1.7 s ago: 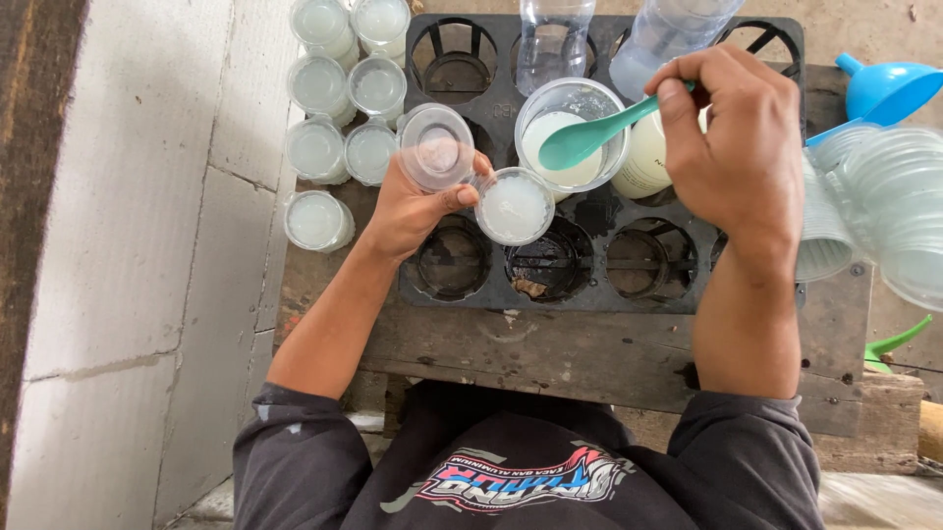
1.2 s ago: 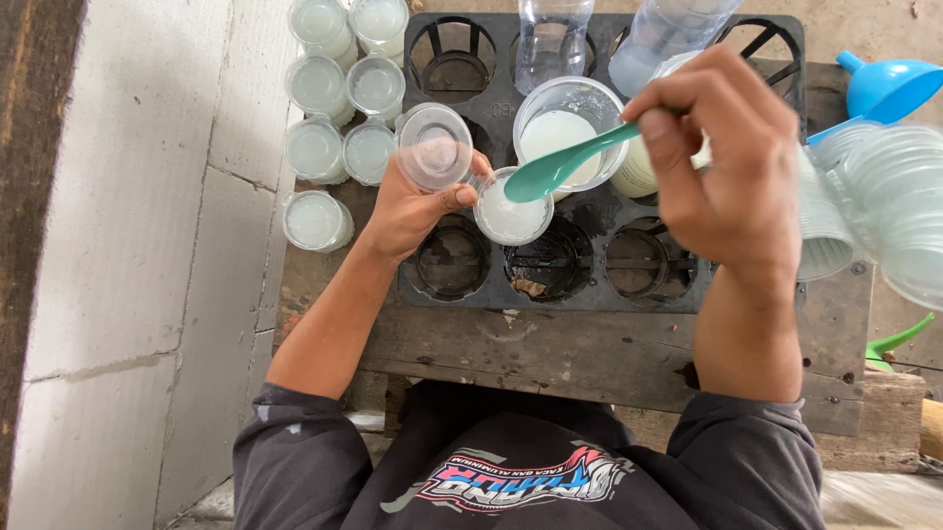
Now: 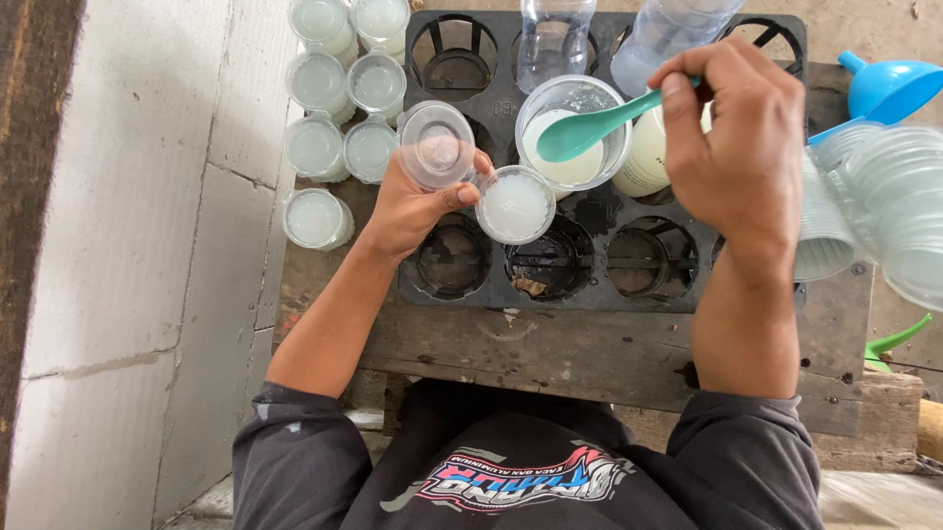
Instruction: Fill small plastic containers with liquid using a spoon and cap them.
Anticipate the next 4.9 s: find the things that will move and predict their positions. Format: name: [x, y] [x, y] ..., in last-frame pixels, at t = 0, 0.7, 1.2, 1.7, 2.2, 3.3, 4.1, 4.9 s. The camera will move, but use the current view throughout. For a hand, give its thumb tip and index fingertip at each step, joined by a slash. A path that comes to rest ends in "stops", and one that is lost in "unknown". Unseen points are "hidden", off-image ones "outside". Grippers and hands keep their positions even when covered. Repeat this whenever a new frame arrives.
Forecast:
teal plastic spoon: [594, 127] [579, 145] [596, 132] [597, 130] [572, 155] [598, 127] [568, 154] [592, 136]
right hand: [676, 74]/[660, 86] [666, 89]/[653, 99] [659, 85]/[651, 91] [680, 75]/[664, 90] [656, 96]/[643, 109] [674, 76]/[659, 87] [648, 107]/[637, 112] [653, 90]/[645, 95]

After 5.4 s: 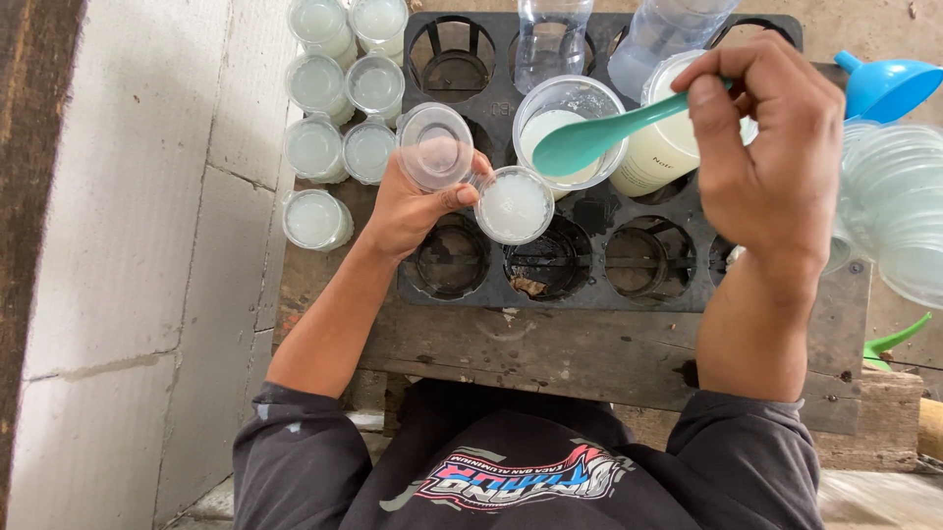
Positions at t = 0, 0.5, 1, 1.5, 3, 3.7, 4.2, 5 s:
teal plastic spoon: [607, 132] [596, 125] [596, 135] [594, 129] [588, 134] [568, 161] [609, 110] [582, 137]
right hand: [702, 77]/[684, 90] [695, 74]/[677, 89] [657, 88]/[648, 93] [676, 77]/[656, 88] [658, 82]/[642, 95] [642, 104]/[627, 119] [704, 64]/[681, 73] [636, 95]/[629, 98]

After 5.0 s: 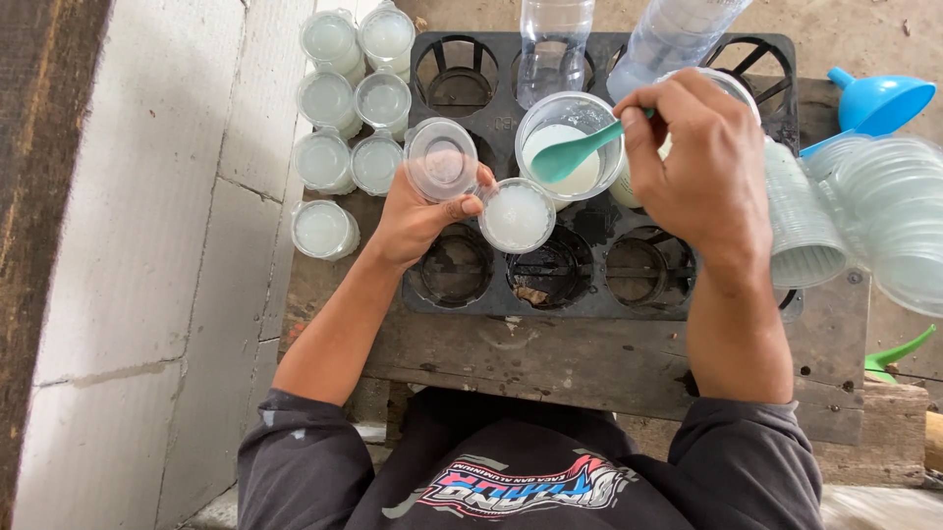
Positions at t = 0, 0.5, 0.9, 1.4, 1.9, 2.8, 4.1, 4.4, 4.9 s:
teal plastic spoon: [582, 149] [605, 133] [588, 159] [605, 129] [595, 139] [599, 153] [602, 137] [613, 139] [574, 164]
right hand: [634, 110]/[627, 112] [690, 86]/[666, 98] [673, 106]/[656, 119] [700, 77]/[681, 93] [656, 100]/[645, 105] [692, 98]/[669, 111] [675, 91]/[658, 102] [709, 88]/[688, 100] [652, 120]/[642, 125]

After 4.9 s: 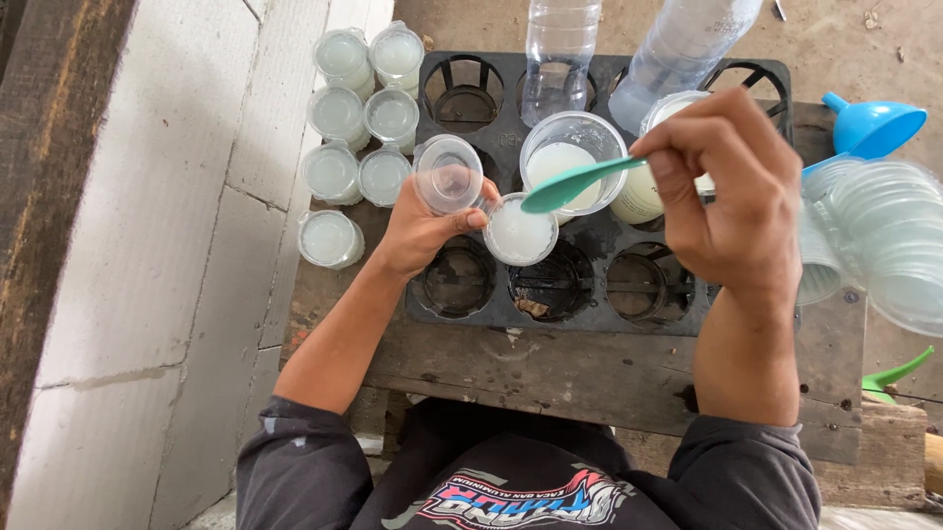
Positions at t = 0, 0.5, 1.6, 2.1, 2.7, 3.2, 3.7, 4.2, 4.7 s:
teal plastic spoon: [578, 181] [600, 144] [595, 158] [572, 189] [598, 151] [594, 160] [599, 172] [597, 150] [583, 162]
right hand: [653, 141]/[642, 145] [666, 109]/[652, 116] [667, 114]/[650, 127] [647, 147]/[632, 152] [660, 114]/[650, 122] [655, 119]/[644, 126] [683, 121]/[665, 131] [684, 105]/[668, 118] [628, 125]/[626, 130]

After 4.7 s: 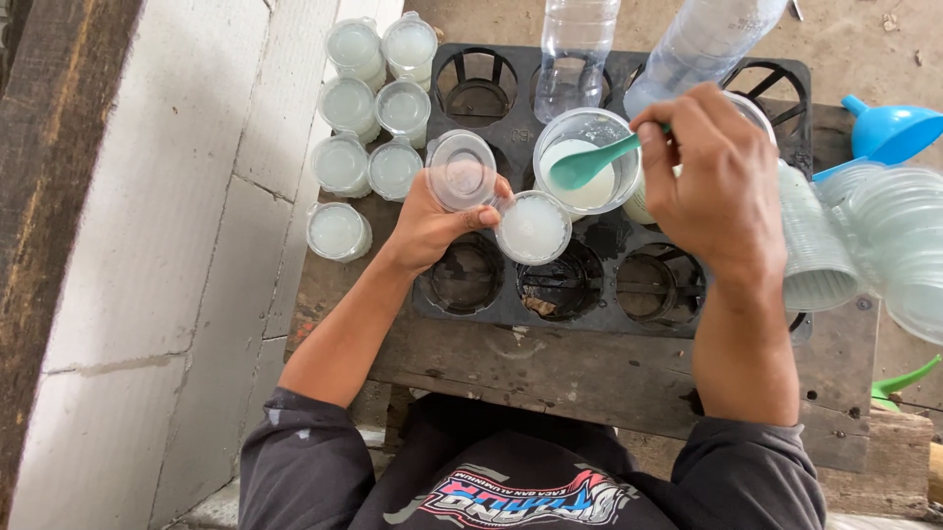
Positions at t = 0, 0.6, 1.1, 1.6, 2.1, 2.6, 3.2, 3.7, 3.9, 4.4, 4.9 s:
teal plastic spoon: [600, 159] [621, 151] [585, 186] [621, 139] [593, 164] [622, 149] [594, 175] [603, 159] [593, 171] [624, 152] [594, 178]
right hand: [647, 123]/[645, 127] [705, 107]/[687, 117] [656, 150]/[643, 156] [699, 101]/[682, 109] [639, 134]/[632, 134] [704, 105]/[684, 119] [674, 134]/[662, 140] [662, 120]/[655, 125] [640, 136]/[633, 138] [714, 106]/[692, 119] [672, 133]/[658, 140]

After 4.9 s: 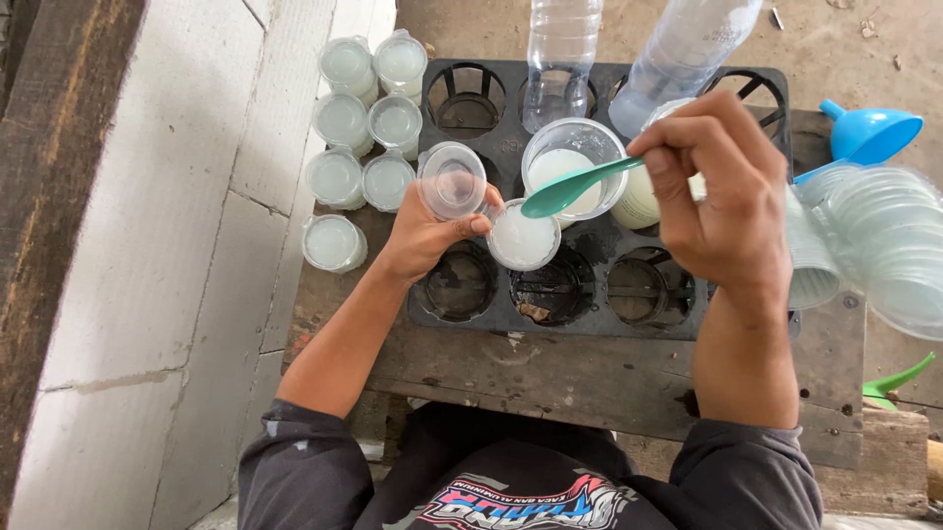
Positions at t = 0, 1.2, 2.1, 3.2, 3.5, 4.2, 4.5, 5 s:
teal plastic spoon: [579, 185] [611, 160] [601, 163] [576, 194] [608, 154] [595, 169] [620, 157] [578, 191]
right hand: [651, 141]/[638, 148] [691, 115]/[673, 129] [659, 123]/[651, 129] [643, 151]/[631, 157] [691, 112]/[673, 125] [654, 128]/[642, 135] [708, 113]/[689, 125] [651, 151]/[638, 158]

